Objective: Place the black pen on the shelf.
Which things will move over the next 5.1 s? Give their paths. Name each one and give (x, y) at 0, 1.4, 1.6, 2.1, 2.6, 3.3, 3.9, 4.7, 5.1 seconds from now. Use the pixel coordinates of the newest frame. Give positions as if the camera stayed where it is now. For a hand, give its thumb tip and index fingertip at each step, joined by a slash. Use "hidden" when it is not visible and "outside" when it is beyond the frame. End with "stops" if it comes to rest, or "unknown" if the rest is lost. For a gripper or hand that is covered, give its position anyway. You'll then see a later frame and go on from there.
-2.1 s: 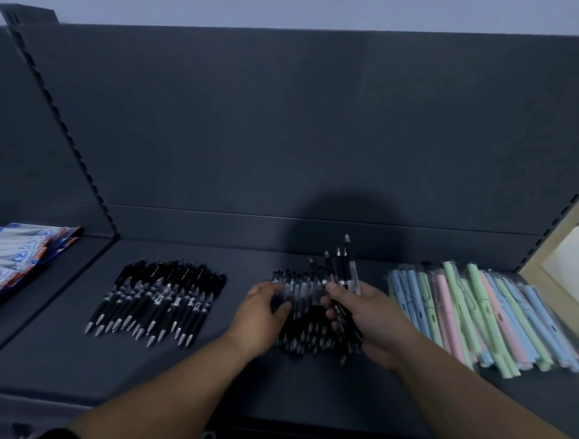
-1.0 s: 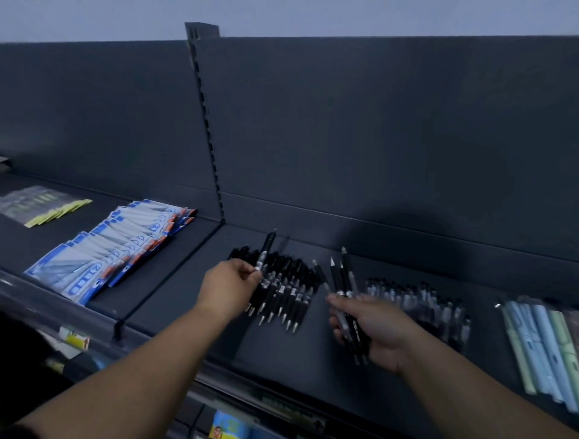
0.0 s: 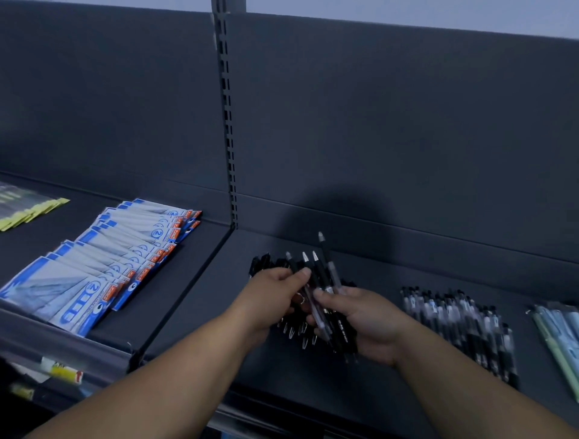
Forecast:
bunch of black pens: (330, 306) (315, 285) (315, 285) (316, 294) hidden hidden hidden hidden hidden
clear pen with black grip: (308, 291) (278, 310) (278, 298) (281, 292) (279, 285) (397, 295) (495, 294) hidden hidden
clear pen with black grip: (334, 273) (331, 253) (331, 257) (334, 278) (348, 274) (468, 283) (526, 308) (503, 340) hidden
pile of clear and black pens: (461, 329) (461, 329) (461, 329) (461, 329) (461, 329) (461, 329) (461, 329) (465, 340) (478, 343)
left hand: (309, 267)/(311, 286) (305, 291)/(301, 295) (309, 283)/(306, 286) (297, 291)/(288, 286) (290, 257)/(297, 266) (423, 267)/(426, 264) (483, 284)/(478, 289) (498, 380)/(448, 316) (511, 409)/(487, 331)
right hand: (310, 294)/(301, 300) (315, 254)/(305, 268) (314, 257)/(306, 272) (323, 282)/(316, 286) (348, 269)/(336, 275) (467, 259)/(470, 249) (530, 310)/(535, 301) (499, 338)/(495, 318) (555, 420)/(507, 332)

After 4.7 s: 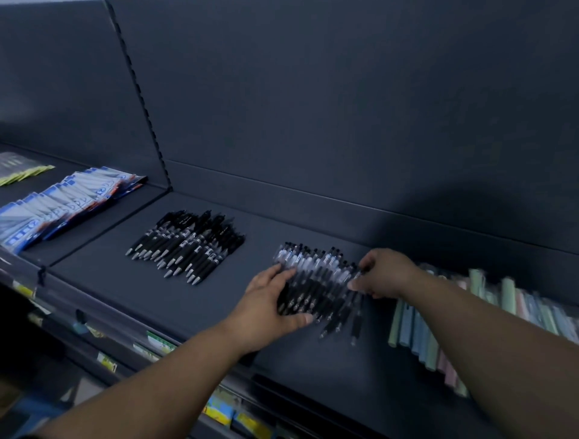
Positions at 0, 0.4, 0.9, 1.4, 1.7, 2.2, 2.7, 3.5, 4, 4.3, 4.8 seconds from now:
pile of clear and black pens: (317, 288) (320, 289) (320, 289) (323, 290) (320, 285) (320, 284) (311, 277) stops
pile of black pens: (187, 245) (187, 245) (187, 245) (187, 245) (187, 245) (187, 245) (190, 244) (210, 257) (209, 253) (199, 250) (192, 244)
left hand: (312, 315)/(295, 263) (317, 341)/(323, 277) (324, 336)/(323, 281) (326, 342)/(335, 291) (338, 340)/(334, 283) (305, 329)/(309, 266) (191, 265)/(205, 215) (171, 270)/(181, 215) (157, 272)/(165, 217) (140, 258)/(160, 217) (342, 327)/(335, 282)
right hand: (346, 287)/(357, 273) (349, 352)/(354, 282) (335, 328)/(344, 281) (336, 332)/(349, 275) (345, 317)/(360, 261) (345, 313)/(350, 265) (238, 248)/(250, 229) (177, 240)/(210, 204) (175, 225)/(213, 212) (171, 225)/(203, 207) (374, 303)/(385, 278)

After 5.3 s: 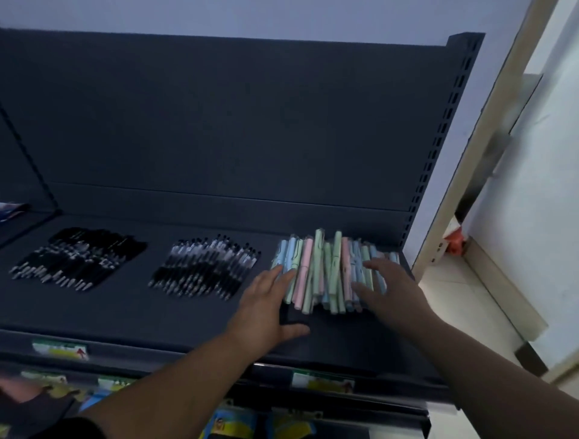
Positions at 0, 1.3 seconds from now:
pile of pastel pens: (330, 273) (332, 293)
left hand: (309, 324)/(293, 264) (333, 298)/(326, 245)
right hand: (353, 282)/(362, 260) (321, 245)/(331, 223)

